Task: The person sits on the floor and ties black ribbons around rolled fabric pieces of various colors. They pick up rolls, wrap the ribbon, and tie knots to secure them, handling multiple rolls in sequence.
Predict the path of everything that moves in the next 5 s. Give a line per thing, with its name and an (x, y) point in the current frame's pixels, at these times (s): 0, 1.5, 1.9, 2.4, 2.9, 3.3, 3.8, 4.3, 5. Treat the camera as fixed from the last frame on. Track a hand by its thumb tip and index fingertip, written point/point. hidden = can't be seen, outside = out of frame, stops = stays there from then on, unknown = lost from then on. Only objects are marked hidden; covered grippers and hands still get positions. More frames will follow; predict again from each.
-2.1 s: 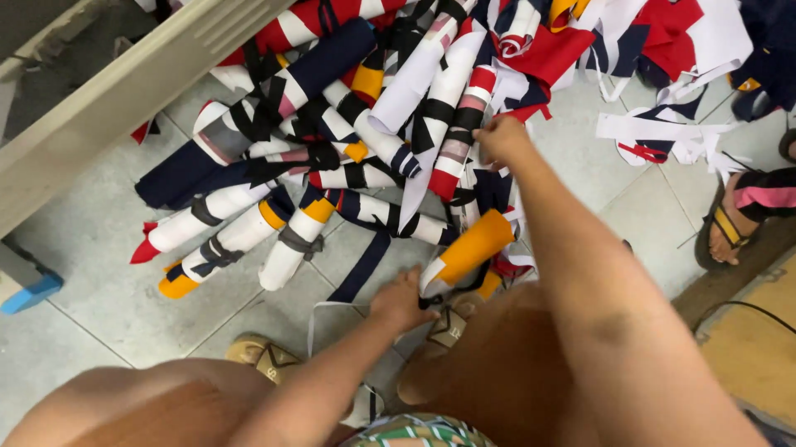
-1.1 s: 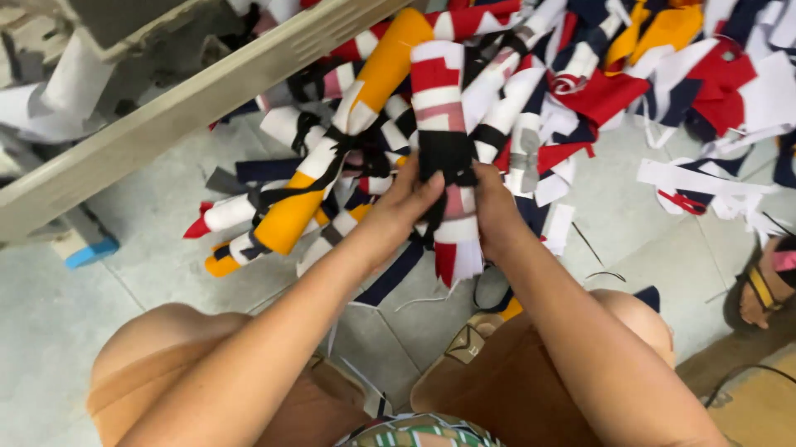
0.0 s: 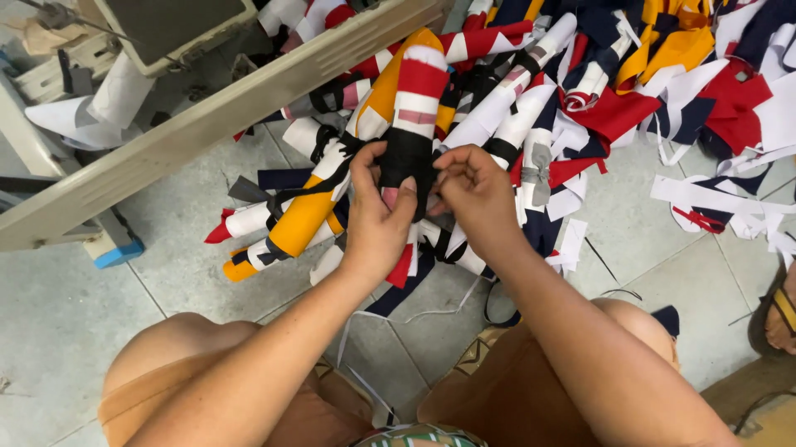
short red, white and pink fabric roll: (409, 159) (408, 164) (412, 168) (425, 218) (399, 154) (386, 148) (423, 182) (520, 379) (534, 425)
black ribbon: (408, 158) (406, 148) (409, 161) (477, 178) (525, 152) (539, 124) (483, 193) (575, 261) (572, 416)
left hand: (408, 185)/(382, 148) (395, 166)/(407, 158) (450, 208)/(421, 162) (403, 264)/(418, 225) (398, 189)/(403, 161) (370, 153)/(394, 154) (405, 197)/(435, 212) (495, 425)/(513, 376) outside/(516, 428)
right hand: (442, 182)/(437, 166) (529, 125)/(467, 139) (436, 188)/(441, 176) (537, 127)/(533, 122) (609, 89)/(621, 95) (606, 110)/(612, 119) (493, 139)/(461, 164) (642, 103)/(565, 157) (587, 413)/(570, 390)

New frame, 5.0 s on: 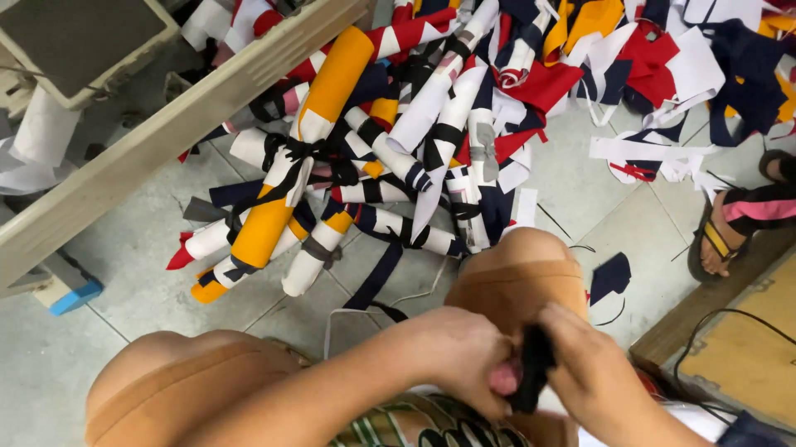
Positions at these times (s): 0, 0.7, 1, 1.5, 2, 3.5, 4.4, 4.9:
short red, white and pink fabric roll: (502, 377) (508, 299) (514, 293) (502, 285) (506, 303) (506, 305) (527, 313) (501, 337)
black ribbon: (532, 363) (520, 309) (539, 311) (522, 276) (532, 299) (543, 311) (550, 319) (520, 360)
left hand: (509, 416)/(489, 384) (491, 302)/(488, 309) (523, 323)/(517, 310) (520, 297)/(492, 310) (523, 312)/(520, 317) (521, 315)/(521, 320) (502, 335)/(480, 325) (527, 315)/(516, 334)
right hand: (545, 358)/(528, 340) (574, 309)/(561, 296) (561, 329)/(557, 295) (521, 334)/(518, 331) (548, 326)/(537, 316) (534, 361)/(567, 339) (621, 304)/(623, 305) (524, 437)/(519, 427)

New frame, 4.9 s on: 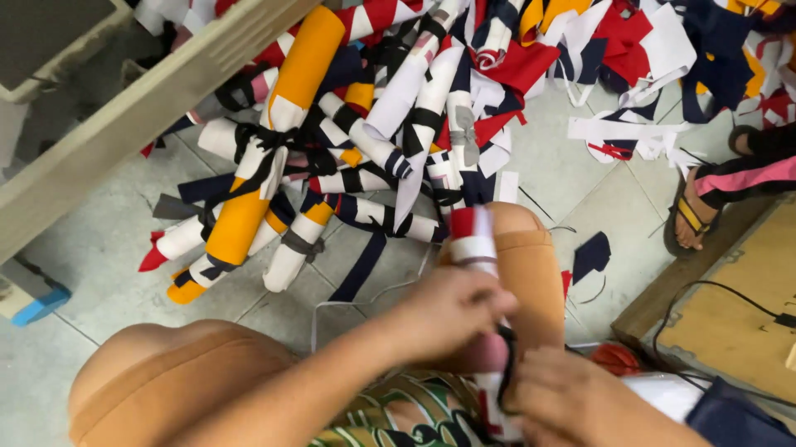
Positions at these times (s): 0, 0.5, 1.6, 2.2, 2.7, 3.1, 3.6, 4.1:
short red, white and pink fabric roll: (488, 323) (530, 343) (512, 330) (363, 207) (346, 139) (328, 133) stops
black ribbon: (507, 345) (525, 295) (498, 328) (352, 209) (340, 162) (327, 155) stops
white fabric roll with black tie: (413, 65) (413, 65) (413, 65) (413, 65) (435, 60) (421, 79) (424, 85) hidden
left hand: (513, 299)/(502, 319) (522, 308)/(501, 320) (484, 301)/(453, 310) (376, 254)/(341, 230) (348, 196)/(315, 159) (347, 212)/(329, 181) (309, 294)/(289, 261) (310, 351)/(285, 333)
right hand: (514, 421)/(509, 411) (553, 317)/(538, 303) (528, 325)/(530, 320) (454, 79)/(456, 83) (410, 105)/(431, 94) (405, 59)/(408, 59) (391, 39)/(418, 33) (353, 23)/(359, 16)

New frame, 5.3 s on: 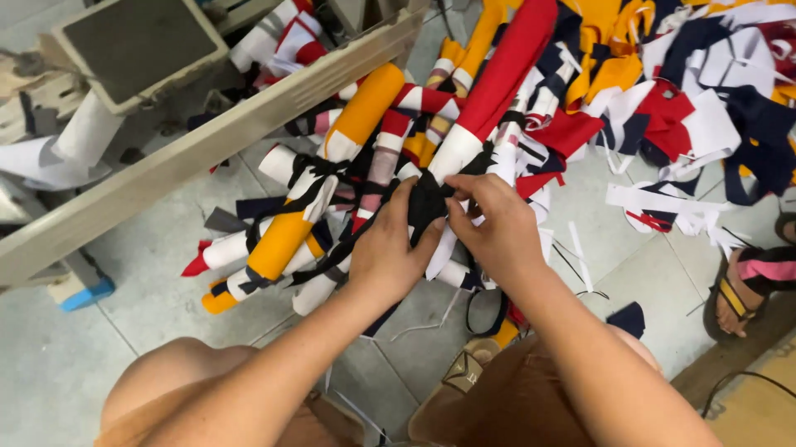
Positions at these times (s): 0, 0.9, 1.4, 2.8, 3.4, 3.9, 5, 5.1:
long red fabric roll: (458, 151) (401, 200) (400, 199) (404, 191) (393, 203) (388, 182) (399, 206) (393, 192)
white paper sheet with pink picture: (453, 159) (401, 204) (400, 209) (404, 204) (394, 199) (388, 182) (400, 200) (392, 196)
black ribbon: (427, 201) (406, 218) (407, 218) (406, 212) (397, 189) (401, 163) (425, 221) (433, 190)
left hand: (442, 219)/(415, 177) (408, 207)/(397, 198) (394, 202)/(402, 192) (400, 214)/(406, 183) (404, 213)/(393, 217) (407, 220)/(391, 204) (416, 245)/(393, 225) (422, 249)/(390, 228)
right hand: (452, 200)/(449, 182) (433, 199)/(425, 186) (430, 182)/(430, 182) (436, 188)/(434, 181) (427, 182)/(428, 167) (451, 157)/(459, 141) (445, 191)/(425, 211) (488, 171)/(463, 202)

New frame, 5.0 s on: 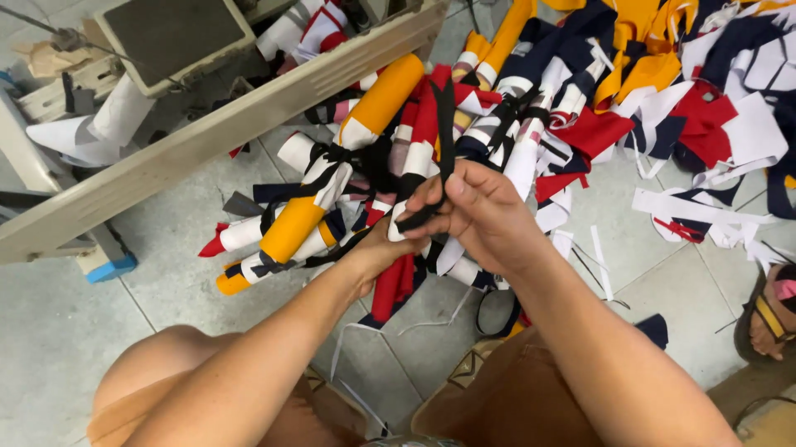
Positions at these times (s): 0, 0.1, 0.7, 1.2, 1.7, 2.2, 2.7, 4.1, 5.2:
long red fabric roll: (410, 199) (405, 185) (412, 185) (440, 196) (404, 194) (408, 187) (403, 180) (301, 169) (320, 165)
white paper sheet with pink picture: (412, 192) (404, 188) (414, 181) (439, 200) (421, 206) (454, 194) (444, 212) (390, 153) (375, 164)
black ribbon: (429, 209) (438, 176) (526, 161) (450, 171) (443, 185) (488, 175) (484, 206) (482, 130) (431, 135)
left hand: (424, 238)/(404, 218) (431, 243)/(400, 221) (407, 208)/(407, 227) (424, 238)/(409, 220) (407, 221)/(401, 205) (418, 211)/(408, 189) (437, 209)/(420, 178) (306, 195)/(317, 177) (351, 166)/(301, 155)
right hand: (451, 178)/(430, 199) (496, 158)/(469, 190) (638, 115)/(648, 97) (433, 198)/(440, 205) (423, 206)/(425, 204) (469, 203)/(470, 197) (448, 233)/(457, 228) (447, 128)/(446, 126) (401, 153)/(397, 152)

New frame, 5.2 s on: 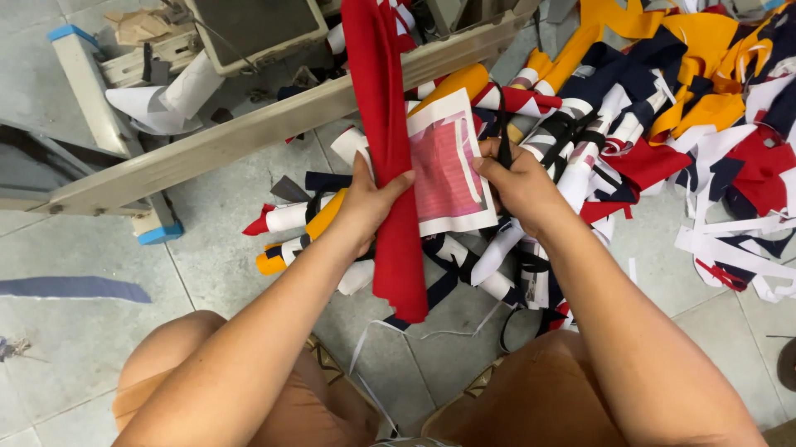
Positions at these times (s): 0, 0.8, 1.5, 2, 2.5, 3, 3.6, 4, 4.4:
long red fabric roll: (392, 161) (416, 173) (431, 185) (461, 184) (479, 278) (550, 388) (599, 418) (578, 397) (574, 392)
white paper sheet with pink picture: (444, 168) (448, 177) (431, 191) (454, 202) (521, 292) (577, 419) (593, 406) (576, 393) (577, 406)
black ribbon: (504, 147) (483, 148) (489, 159) (491, 200) (518, 262) (600, 360) (694, 408) (618, 345) (615, 340)
left hand: (426, 166)/(371, 149) (422, 161)/(417, 159) (450, 187)/(431, 166) (468, 220)/(464, 174) (473, 273)/(485, 273) (576, 402)/(552, 351) (568, 397)/(571, 381) (609, 380)/(575, 404) (590, 388)/(587, 377)
right hand: (470, 160)/(465, 159) (461, 170)/(459, 173) (464, 174)/(446, 175) (464, 210)/(484, 196) (513, 267)/(522, 243) (579, 398)/(605, 431) outside (601, 430)/(606, 404) (609, 420)/(611, 415)

